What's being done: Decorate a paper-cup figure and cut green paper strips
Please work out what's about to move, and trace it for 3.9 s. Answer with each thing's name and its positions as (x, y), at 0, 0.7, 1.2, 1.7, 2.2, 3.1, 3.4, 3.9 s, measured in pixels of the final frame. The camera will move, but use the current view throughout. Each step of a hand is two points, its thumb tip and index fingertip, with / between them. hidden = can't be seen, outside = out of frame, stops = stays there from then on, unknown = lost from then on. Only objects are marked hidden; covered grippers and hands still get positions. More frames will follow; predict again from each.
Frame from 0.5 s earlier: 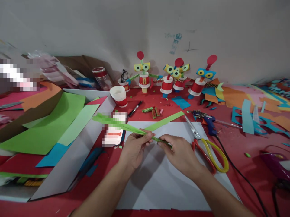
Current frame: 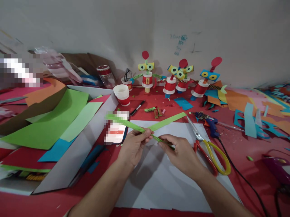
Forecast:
folded green paper strip: (141, 130) (148, 132) (153, 129) (151, 132) (152, 130) (151, 138) (145, 129) (148, 127)
left hand: (155, 130)/(150, 131) (132, 120)/(132, 120) (144, 124)/(142, 121) (135, 120)/(132, 121) (151, 131)/(148, 126) (157, 141)/(164, 141) (138, 127)/(143, 130) (139, 131)/(146, 130)
right hand: (161, 143)/(158, 146) (166, 141)/(161, 145) (169, 139)/(165, 144) (167, 139)/(164, 144) (166, 139)/(163, 145) (168, 141)/(162, 142) (176, 129)/(175, 132) (175, 131)/(174, 132)

